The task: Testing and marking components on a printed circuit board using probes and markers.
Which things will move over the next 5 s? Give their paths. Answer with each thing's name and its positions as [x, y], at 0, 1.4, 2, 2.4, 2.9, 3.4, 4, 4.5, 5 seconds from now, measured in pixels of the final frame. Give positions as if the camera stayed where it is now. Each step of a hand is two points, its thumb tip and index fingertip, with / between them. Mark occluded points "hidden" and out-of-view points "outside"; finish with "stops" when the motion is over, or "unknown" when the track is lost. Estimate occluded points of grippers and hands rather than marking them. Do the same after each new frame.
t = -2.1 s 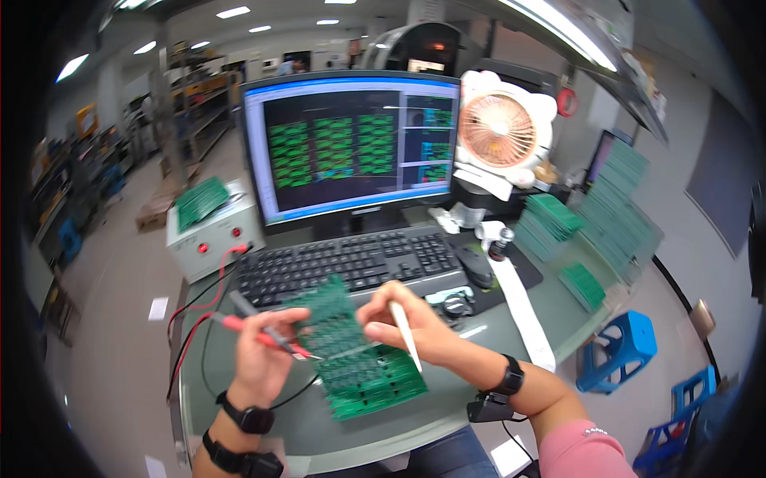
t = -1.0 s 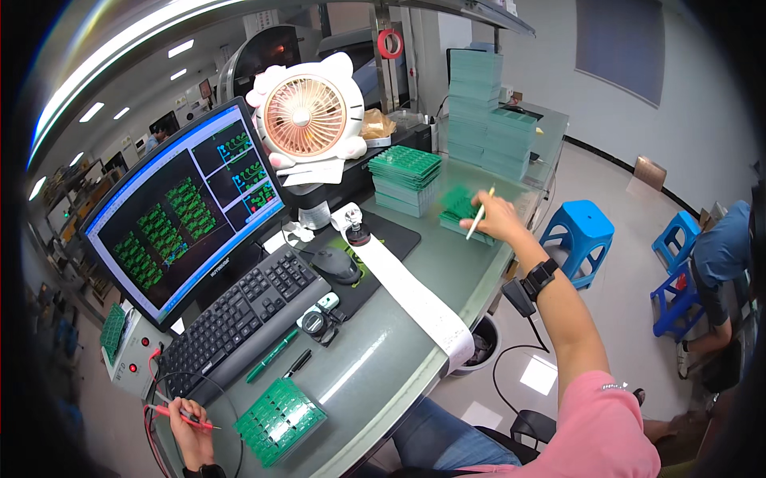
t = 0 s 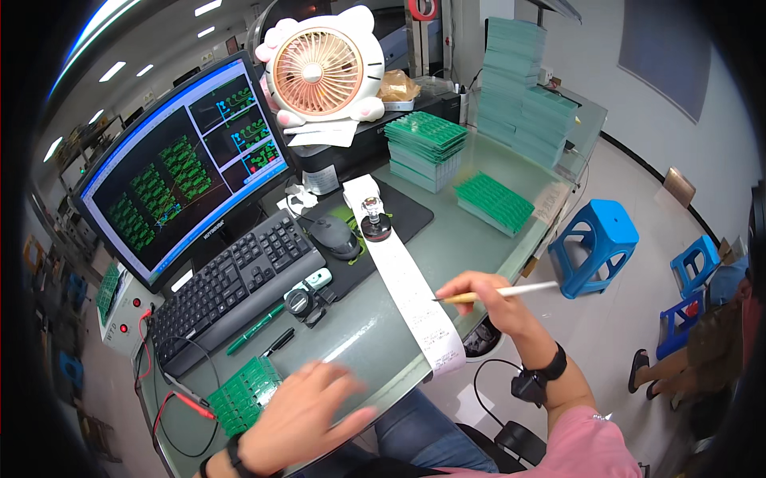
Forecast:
white pen-like tool with yellow tip: [500, 292] [458, 376] [238, 338] [288, 197] [304, 244] [305, 225] [292, 242] [311, 230] [220, 337]
red test probe: [197, 406] [197, 406] [206, 403] [195, 419] [142, 377] [139, 378] [137, 374] [150, 372] [172, 390]
gray test probe: [188, 391] [188, 391] [186, 386] [181, 395] [128, 366] [126, 371] [125, 370] [139, 370] [155, 380]
long white paper strip: [413, 295] [402, 294] [361, 296] stops
left hand: [365, 417]/[357, 392] [298, 407]/[290, 371] [201, 390]/[199, 413] [190, 407]/[188, 416] [122, 360]/[135, 364] [119, 367]/[132, 363] [121, 364]/[130, 355] [148, 357]/[148, 352] [156, 374]/[192, 371]
right hand: [469, 294]/[449, 295] [405, 383]/[411, 375] [190, 339]/[199, 334] [248, 200]/[252, 208] [285, 243]/[291, 239] [288, 223]/[296, 221] [270, 241]/[278, 237] [297, 226]/[306, 212] [230, 321]/[227, 314]

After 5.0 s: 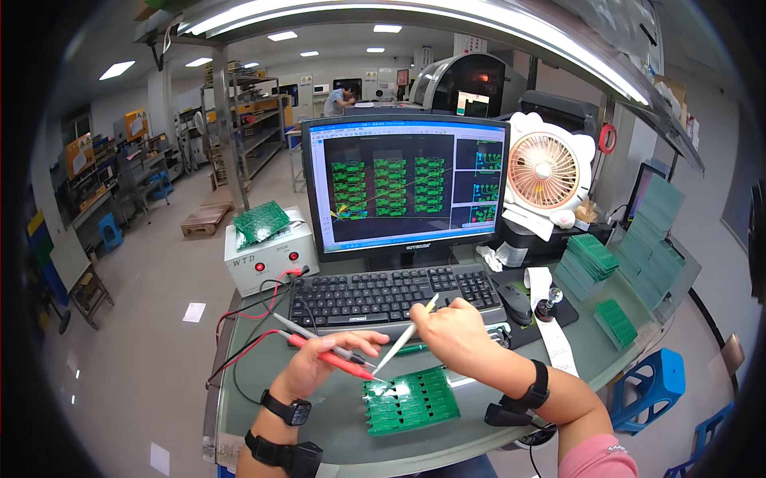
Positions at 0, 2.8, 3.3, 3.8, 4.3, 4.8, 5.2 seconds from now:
white pen-like tool with yellow tip: [405, 336] [350, 316] [360, 322] [370, 335] [453, 335] [450, 328] [474, 286]
red test probe: [335, 358] [324, 343] [330, 349] [335, 361] [330, 339] [338, 348] [327, 342]
gray test probe: [320, 341] [303, 327] [310, 330] [319, 337] [312, 325] [327, 334] [329, 335]
left hand: [329, 337]/[373, 352] [327, 317]/[362, 335] [332, 323]/[364, 344] [330, 330]/[365, 360] [323, 315]/[351, 321] [339, 329]/[353, 324] [324, 318]/[342, 317]

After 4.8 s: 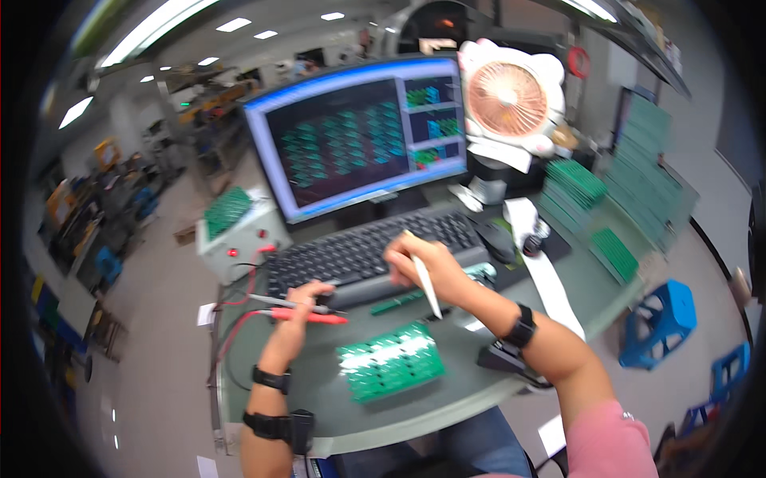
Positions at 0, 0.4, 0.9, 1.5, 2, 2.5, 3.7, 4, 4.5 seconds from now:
green circuit board panel: [390, 361] [390, 361] [390, 361] [390, 361] [375, 380] [355, 347] [358, 366] stops
white pen-like tool with yellow tip: [424, 277] [441, 229] [415, 293] [404, 315] [375, 373] [415, 334] [406, 350] [404, 365] [403, 372]
red test probe: [309, 317] [297, 311] [312, 316] [295, 303] [278, 295] [261, 292] [281, 340] [291, 357] [295, 370]
gray test probe: [293, 305] [288, 302] [295, 304] [273, 294] [259, 287] [249, 283] [375, 326] [383, 348] [392, 350]
left hand: [310, 297]/[328, 290] [295, 289]/[317, 284] [311, 297]/[329, 290] [290, 285]/[313, 285] [264, 272]/[280, 289] [245, 269]/[261, 286] [296, 342]/[288, 336] [310, 366]/[297, 352] [315, 383]/[305, 362]
right hand: [389, 256]/[392, 258] [428, 218]/[432, 213] [378, 278]/[381, 276] [362, 311]/[365, 301] [385, 399]/[347, 360] [388, 374]/[388, 327] [348, 348]/[365, 346] [355, 366]/[370, 362] [358, 374]/[373, 369]

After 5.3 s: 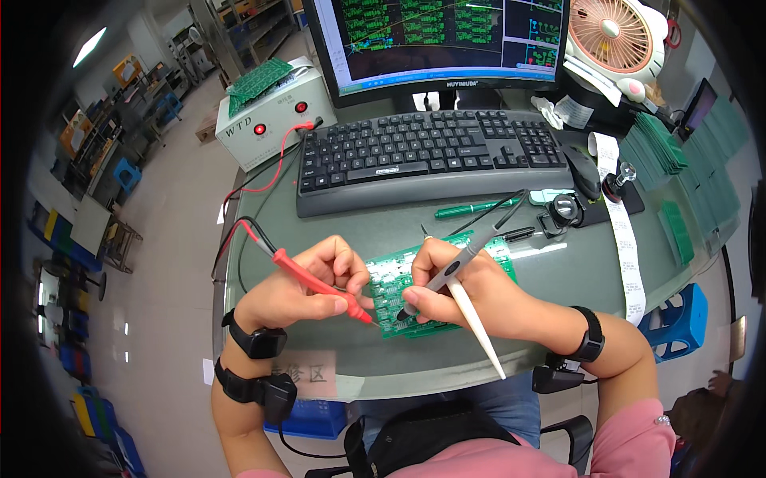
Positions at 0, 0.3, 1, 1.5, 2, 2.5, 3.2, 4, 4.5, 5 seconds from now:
green circuit board panel: [419, 284] [419, 284] [419, 284] [419, 284] [417, 295] [431, 290] [445, 285] stops
white pen-like tool with yellow tip: [469, 311] [469, 309] [471, 308] [421, 303] [452, 295] [468, 298] [511, 304] [501, 310] stops
red test probe: [324, 288] [325, 288] [327, 289] [329, 296] [314, 269] [312, 274] [338, 306] [340, 306] stops
gray test probe: [450, 270] [449, 268] [450, 269] [386, 254] [292, 225] [289, 231] [330, 275] stops
left hand: [348, 307]/[339, 273] [351, 306]/[340, 273] [352, 310]/[338, 276] [354, 317]/[389, 254] [334, 273]/[332, 264] [326, 258]/[339, 276] [352, 290]/[388, 329] [357, 290]/[391, 327] stops
right hand: [405, 298]/[425, 288] [405, 297]/[426, 288] [406, 298]/[428, 289] [372, 293]/[385, 259] [432, 336]/[408, 259] [446, 334]/[427, 265] [447, 335]/[439, 327] [442, 335]/[453, 325] stops

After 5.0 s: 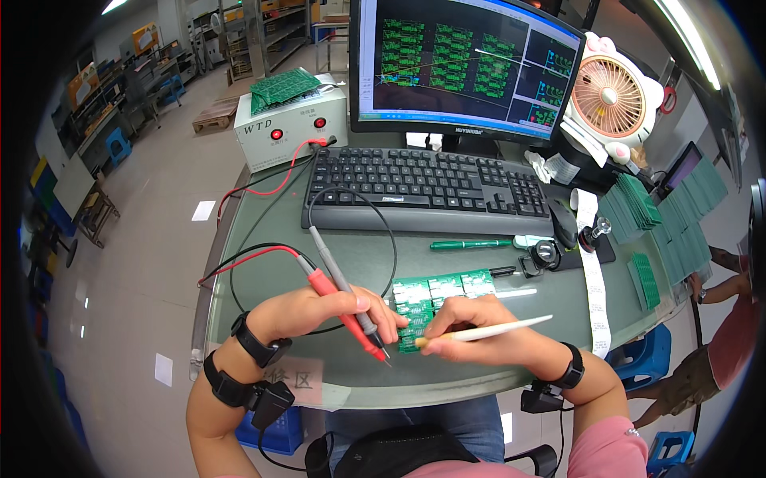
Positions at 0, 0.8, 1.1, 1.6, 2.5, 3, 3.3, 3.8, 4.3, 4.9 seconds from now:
green circuit board panel: [443, 307] [442, 306] [442, 306] [439, 305] hidden hidden [531, 337] [531, 337] [631, 241] [648, 279]
white pen-like tool with yellow tip: [485, 331] [487, 332] [487, 332] [485, 328] [411, 230] [499, 249] [492, 277] [478, 325] [636, 282] [643, 314]
red test probe: [347, 315] [347, 316] [347, 317] [346, 316] hidden hidden hidden [412, 254] [273, 263] [308, 280]
gray test probe: [342, 284] [342, 284] [342, 284] [338, 280] hidden hidden hidden hidden [289, 244] [323, 266]
right hand: [430, 350]/[444, 343] [428, 348]/[444, 340] [429, 348]/[444, 340] [437, 336]/[429, 308] [396, 318]/[398, 265] [434, 288]/[505, 233] [416, 388]/[446, 282] [422, 396]/[457, 292] [614, 290]/[632, 261] [632, 299]/[635, 291]

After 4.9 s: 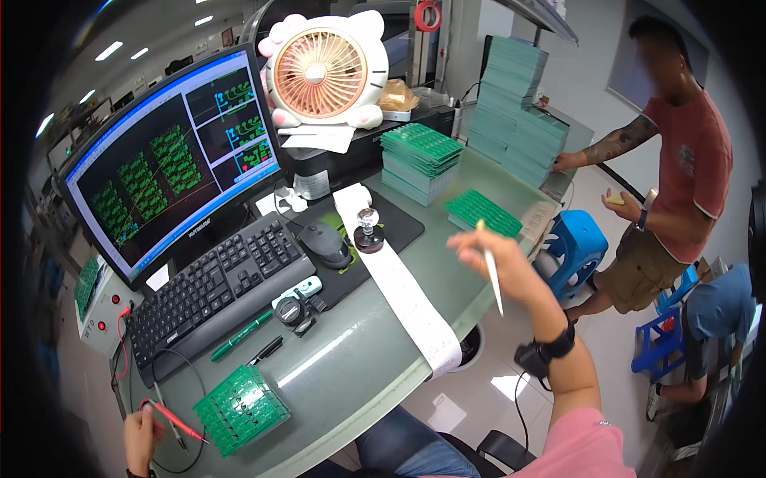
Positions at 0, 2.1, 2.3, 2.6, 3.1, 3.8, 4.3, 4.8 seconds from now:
white pen-like tool with yellow tip: [491, 268] [380, 401] [288, 332] [286, 239] [288, 224] [303, 242] [266, 282] [217, 314]
left hand: [144, 402]/[154, 417] [261, 432]/[253, 410] [266, 441]/[253, 420] [275, 433]/[261, 415] [272, 431]/[260, 415] [271, 428]/[258, 417] [266, 428]/[258, 413] [183, 416]/[174, 433]
right hand: [461, 265]/[463, 250] [327, 396]/[316, 384] [225, 313]/[214, 309] [262, 236]/[268, 237] [273, 214]/[279, 213] [292, 236]/[302, 232] [246, 282]/[253, 265] [190, 321]/[200, 317]

